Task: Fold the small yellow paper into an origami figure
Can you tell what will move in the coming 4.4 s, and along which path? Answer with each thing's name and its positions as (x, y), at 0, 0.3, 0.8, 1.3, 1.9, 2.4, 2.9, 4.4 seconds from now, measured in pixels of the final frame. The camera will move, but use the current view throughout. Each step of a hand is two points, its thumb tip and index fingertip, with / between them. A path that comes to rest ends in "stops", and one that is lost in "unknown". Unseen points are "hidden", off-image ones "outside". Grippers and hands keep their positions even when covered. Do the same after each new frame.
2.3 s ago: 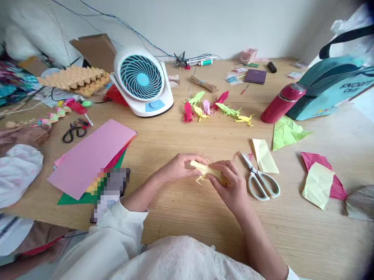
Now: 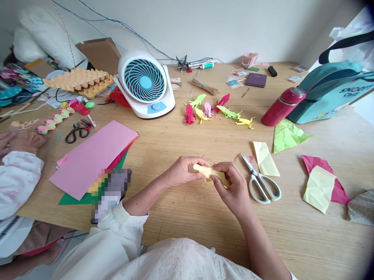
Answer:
pale yellow origami figure: (210, 173) (210, 172) (210, 172) (210, 172) (211, 173) (211, 172) (209, 178) (212, 180)
left hand: (207, 178)/(210, 167) (209, 178)/(212, 167) (208, 177)/(211, 167) (207, 176)/(211, 166) (209, 177)/(212, 167) (209, 177)/(211, 166) (207, 181)/(211, 173) (211, 173)/(206, 178)

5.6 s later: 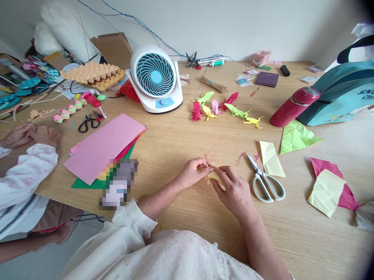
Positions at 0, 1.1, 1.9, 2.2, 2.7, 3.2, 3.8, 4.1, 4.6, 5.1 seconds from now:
left hand: (214, 168)/(208, 172) (209, 170)/(208, 165) (207, 172)/(209, 165) (208, 174)/(211, 168) (207, 173)/(211, 166) (207, 173)/(210, 166) (208, 172)/(211, 166) (208, 175)/(213, 168) stops
right hand: (213, 179)/(212, 168) (220, 174)/(220, 164) (220, 177)/(216, 169) (218, 178)/(215, 168) (218, 178)/(215, 167) (219, 178)/(215, 167) (219, 177)/(215, 168) (218, 178)/(213, 167) (216, 180)/(213, 168) (216, 178)/(214, 171)

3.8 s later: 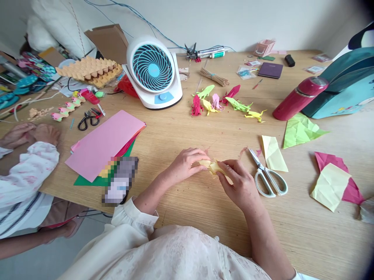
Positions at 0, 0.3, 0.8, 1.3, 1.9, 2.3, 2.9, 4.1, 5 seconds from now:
left hand: (208, 168)/(212, 162) (209, 171)/(213, 164) (209, 172)/(215, 165) (209, 172)/(215, 166) (213, 173)/(215, 166) (214, 174)/(217, 167) (214, 173)/(215, 170) (213, 176)/(217, 164) (216, 177)/(218, 166)
right hand: (220, 173)/(216, 164) (219, 174)/(214, 163) (217, 176)/(214, 164) (217, 174)/(215, 167) (218, 174)/(216, 168) (218, 175)/(219, 168) (218, 177)/(220, 165) (222, 172)/(219, 169) (225, 171)/(223, 169)

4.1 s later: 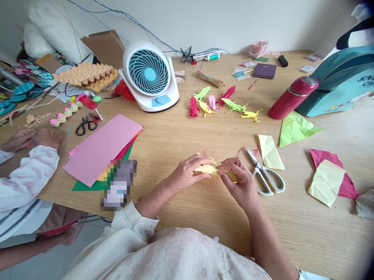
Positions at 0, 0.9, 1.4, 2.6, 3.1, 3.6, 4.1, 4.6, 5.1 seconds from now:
right hand: (219, 173)/(216, 170) (223, 171)/(220, 169) (217, 176)/(216, 168) (221, 176)/(217, 169) (219, 175)/(219, 170) (223, 173)/(224, 169) (221, 173)/(220, 172) (219, 176)/(217, 169) (218, 177)/(214, 169)

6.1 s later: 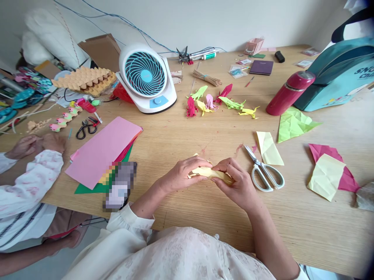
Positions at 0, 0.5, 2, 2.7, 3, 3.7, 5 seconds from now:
pale yellow origami figure: (210, 173) (211, 172) (210, 172) (210, 172) (209, 171) (208, 172) (209, 160)
left hand: (208, 178)/(212, 168) (208, 180)/(214, 169) (208, 179)/(212, 168) (208, 180)/(213, 169) (208, 176)/(214, 167) (207, 179)/(213, 171) (213, 156)/(209, 159)
right hand: (214, 178)/(213, 172) (214, 179)/(213, 171) (214, 178)/(214, 173) (214, 176)/(215, 171) (215, 178)/(215, 172) (215, 175)/(214, 173) (217, 170)/(217, 167)

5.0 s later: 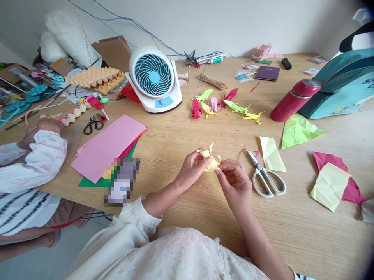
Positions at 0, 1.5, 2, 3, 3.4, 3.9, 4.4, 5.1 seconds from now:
pale yellow origami figure: (211, 161) (212, 163) (212, 166) (216, 166) (215, 166) (216, 167) (217, 166) (218, 172)
left hand: (215, 157)/(210, 161) (210, 154)/(209, 157) (210, 159)/(207, 158) (215, 166)/(215, 164) (216, 166)/(215, 166) (216, 167)/(218, 169) (215, 169)/(219, 171) (212, 169)/(213, 170)

